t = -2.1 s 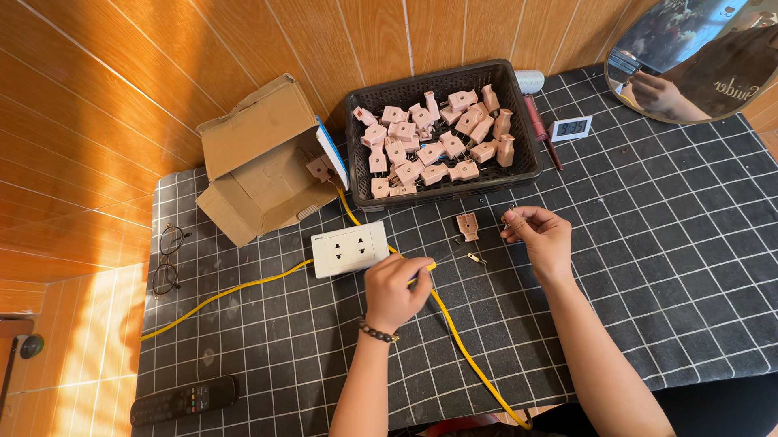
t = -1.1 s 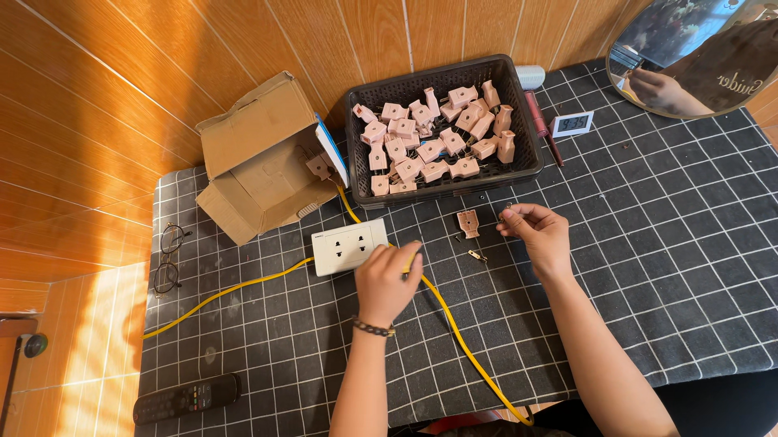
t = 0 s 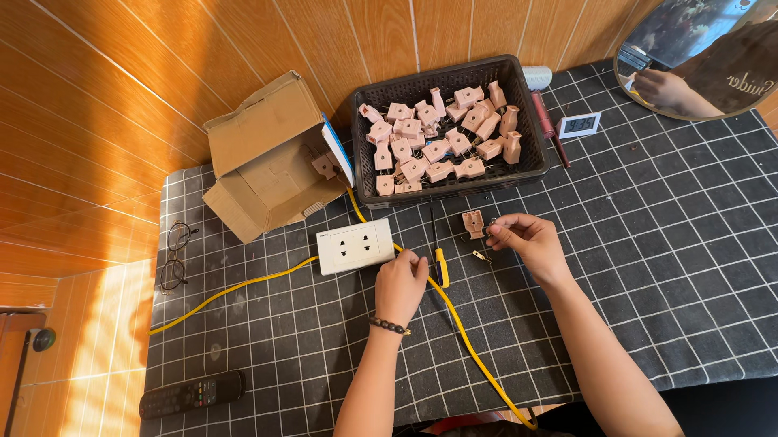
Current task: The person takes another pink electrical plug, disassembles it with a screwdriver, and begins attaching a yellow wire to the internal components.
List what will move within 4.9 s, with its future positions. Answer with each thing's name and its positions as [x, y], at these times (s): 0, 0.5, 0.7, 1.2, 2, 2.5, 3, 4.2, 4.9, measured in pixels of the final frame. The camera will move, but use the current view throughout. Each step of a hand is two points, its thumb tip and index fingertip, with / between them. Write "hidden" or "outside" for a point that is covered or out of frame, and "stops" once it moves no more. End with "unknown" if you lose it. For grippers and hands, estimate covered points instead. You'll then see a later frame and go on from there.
yellow-handled screwdriver: [440, 256] [440, 256] [440, 256] [440, 256] [440, 256] [440, 256] [440, 256] [442, 257] [415, 252]
yellow electrical cable: [464, 336] [464, 336] [464, 336] [488, 317] [456, 326] [433, 339] [429, 341] [448, 333] [452, 332]
small metal plug prong: [487, 233] [485, 238] [479, 266] [467, 287] [481, 259] [489, 243] [491, 250] [480, 239] [484, 234]
left hand: [422, 259]/[420, 269] [419, 265]/[418, 273] [431, 267]/[426, 282] [409, 254]/[405, 271] [408, 261]/[405, 244] [455, 267]/[463, 261] [457, 270]/[466, 269] [453, 264]/[444, 252] [410, 255]/[413, 245]
right hand: [491, 227]/[491, 225] [487, 233]/[485, 234] [475, 252]/[474, 261] [462, 279]/[449, 280] [487, 260]/[485, 264] [494, 238]/[488, 237] [494, 240]/[489, 240] [484, 236]/[480, 235] [484, 233]/[481, 232]

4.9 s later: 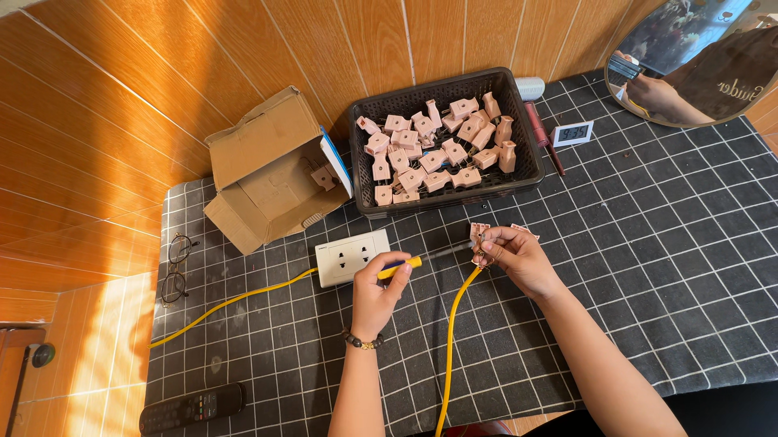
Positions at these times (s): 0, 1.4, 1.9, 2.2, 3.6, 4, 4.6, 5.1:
yellow-handled screwdriver: [412, 263] [424, 266] [424, 271] [432, 275] [438, 284] stops
small metal plug prong: [481, 244] [480, 247] [481, 247] [482, 246] [461, 233] [471, 233] [481, 229] [473, 230]
small metal plug prong: [477, 263] [477, 263] [477, 263] [477, 263] [487, 262] [495, 230] [488, 239] [484, 244]
left hand: [407, 266]/[410, 257] [422, 270]/[431, 267] [426, 273]/[422, 256] [426, 277]/[438, 266] [451, 283]/[445, 276] [459, 279]/[457, 279] [464, 281]/[466, 290] [461, 278]/[463, 292]
right hand: [481, 243]/[478, 242] [479, 247]/[478, 243] [480, 247]/[479, 242] [482, 246]/[481, 244] [485, 265]/[483, 259] [498, 234]/[492, 229] [493, 237]/[488, 232] [490, 242]/[486, 236]

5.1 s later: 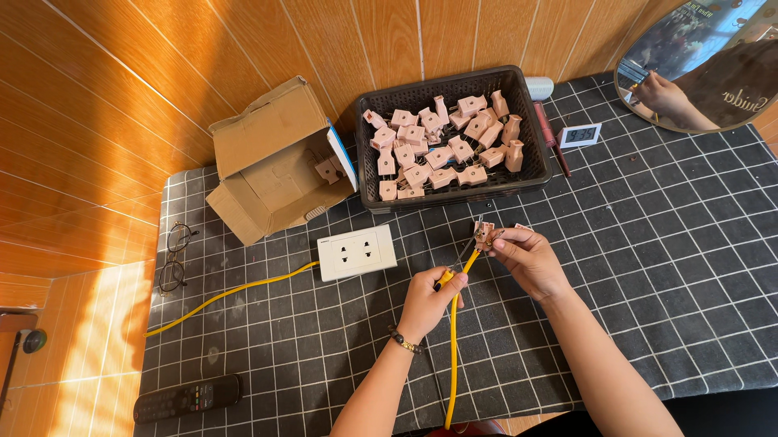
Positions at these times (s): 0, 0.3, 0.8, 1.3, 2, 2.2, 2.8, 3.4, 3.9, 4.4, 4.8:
yellow-handled screwdriver: [446, 277] [445, 276] [443, 273] [422, 264] [422, 266] [424, 268] [429, 267] [430, 267] [438, 265] [437, 271] [424, 253]
small metal plug prong: [479, 227] [477, 227] [478, 229] [479, 237] [479, 242] [480, 243] [479, 243] [480, 242] [482, 240] [483, 241] [485, 232]
left hand: [466, 275]/[467, 289] [465, 275]/[468, 289] [458, 268]/[460, 276] [422, 274]/[420, 258] [419, 271]/[426, 261] [422, 269]/[429, 264] [421, 268]/[431, 262] [422, 265]/[433, 255] [427, 270]/[442, 262] [430, 273]/[442, 257] [422, 257]/[424, 247]

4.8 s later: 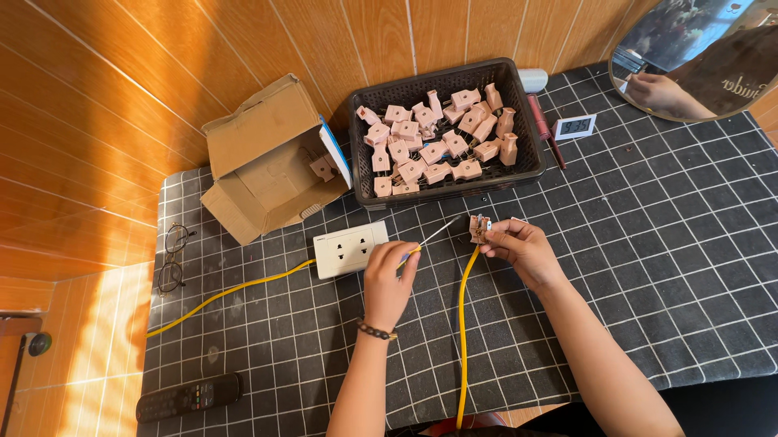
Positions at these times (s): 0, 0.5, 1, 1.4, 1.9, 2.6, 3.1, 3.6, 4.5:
yellow-handled screwdriver: [417, 249] [428, 262] stops
yellow electrical cable: [463, 336] [454, 335] [456, 336] [458, 338] [466, 342] [471, 346] [473, 345] [490, 348] [483, 352]
pink plug casing half with slots: [518, 221] [518, 221] [519, 229] [481, 228] [471, 242] [470, 245] [468, 244] [464, 250] [462, 251]
small metal plug prong: [479, 227] [459, 231] [459, 228] [462, 230] [463, 236] [463, 239] [462, 237] [460, 239] [455, 242]
small metal plug prong: [487, 227] [466, 237] [467, 238] [468, 239] [474, 238] [475, 239] [474, 238] [472, 239] [468, 242]
left hand: [416, 253]/[418, 243] [461, 271]/[452, 267] [455, 270]/[457, 267] [459, 271]/[461, 268] [457, 272]/[465, 255] [461, 275]/[470, 259] [460, 275]/[468, 259] [470, 281]/[457, 243] [460, 268]/[458, 255]
right hand: [488, 234]/[485, 231] [473, 243]/[471, 240] [511, 232]/[521, 218] [493, 228]/[501, 227] [469, 252]/[458, 233] [471, 252]/[456, 231] [468, 243]/[456, 235] [471, 235]/[457, 232] [462, 249]/[448, 246]

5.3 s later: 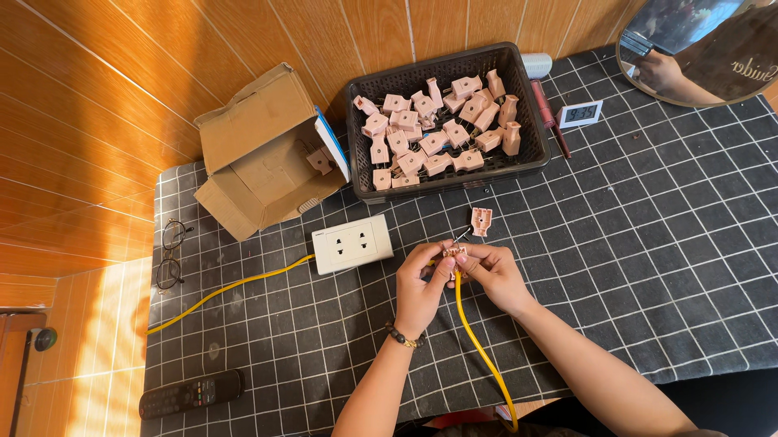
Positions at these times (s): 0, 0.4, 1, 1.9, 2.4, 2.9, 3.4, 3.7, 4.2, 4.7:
yellow electrical cable: [477, 345] [477, 344] [477, 349] [479, 348] [480, 344] [481, 343] [487, 332] [488, 325] [484, 319] [480, 328]
pink plug casing half with slots: [455, 259] [454, 260] [460, 266] [464, 265] [465, 252] [464, 248] [477, 245] [481, 238] [476, 235] [472, 242]
pink plug cover half: [481, 221] [481, 221] [481, 221] [481, 221] [481, 221] [481, 221] [463, 225] [453, 228] [435, 232] [460, 240]
small metal plug prong: hidden hidden hidden hidden [461, 239] [459, 236] [473, 227] [477, 221] hidden hidden
small metal plug prong: hidden hidden hidden hidden [471, 239] [470, 236] [484, 227] [488, 221] hidden hidden
left hand: [452, 258]/[451, 239] [453, 262]/[452, 235] [454, 266]/[456, 236] [451, 265]/[459, 239] [466, 270]/[455, 230] [465, 269]/[454, 235] [486, 238]/[493, 209] [468, 235]/[473, 206] [440, 250]/[429, 231] [458, 258]/[458, 234]
right hand: [453, 253]/[440, 249] [455, 257]/[441, 249] [456, 260]/[441, 259] [456, 268]/[443, 260] [458, 248]/[447, 249] [457, 244]/[444, 247] [473, 238]/[461, 245] [480, 232]/[465, 233] [472, 228]/[460, 230] [459, 242]/[449, 234]

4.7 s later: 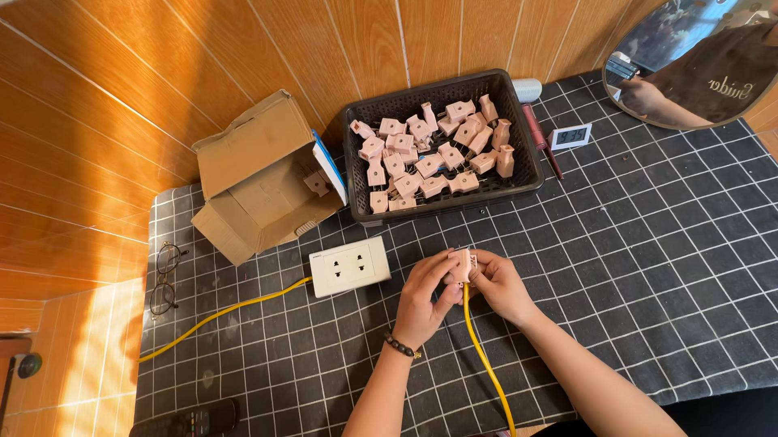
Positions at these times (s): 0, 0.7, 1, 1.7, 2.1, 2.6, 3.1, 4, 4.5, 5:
yellow-handled screwdriver: [456, 266] [456, 266] [456, 266] [456, 266] [456, 266] [456, 266] [456, 266] [448, 275] [427, 256] [432, 243]
yellow electrical cable: [480, 352] [483, 358] [483, 359] [478, 367] [479, 372] [484, 372] [481, 368] [507, 341] stops
pink plug casing half with slots: [470, 263] [466, 269] [467, 267] [455, 287] [454, 302] [445, 294] [447, 293] [496, 235] [493, 233] [485, 237]
pink plug cover half: [459, 265] [462, 268] [464, 266] [454, 286] [453, 301] [444, 293] [447, 292] [497, 234] [494, 232] [486, 237]
small metal plug prong: hidden [462, 249] [460, 250] hidden hidden hidden hidden [491, 215] [488, 215] [481, 220]
small metal plug prong: hidden [470, 249] [469, 249] hidden hidden hidden hidden [502, 215] [498, 216] [491, 220]
left hand: [457, 282]/[457, 257] [455, 282]/[462, 260] [459, 285]/[464, 263] [448, 276]/[449, 306] [458, 287]/[449, 320] [438, 272]/[433, 307] [440, 274]/[434, 311] [442, 292]/[438, 277] [429, 278]/[430, 264] [448, 262]/[447, 261]
right hand: [458, 263]/[447, 256] [461, 275]/[446, 266] [456, 273]/[447, 257] [449, 302]/[439, 252] [447, 319]/[431, 265] [436, 309]/[442, 316] [441, 300]/[444, 318] [489, 237]/[481, 241] [483, 236]/[477, 236] [477, 242]/[472, 243]

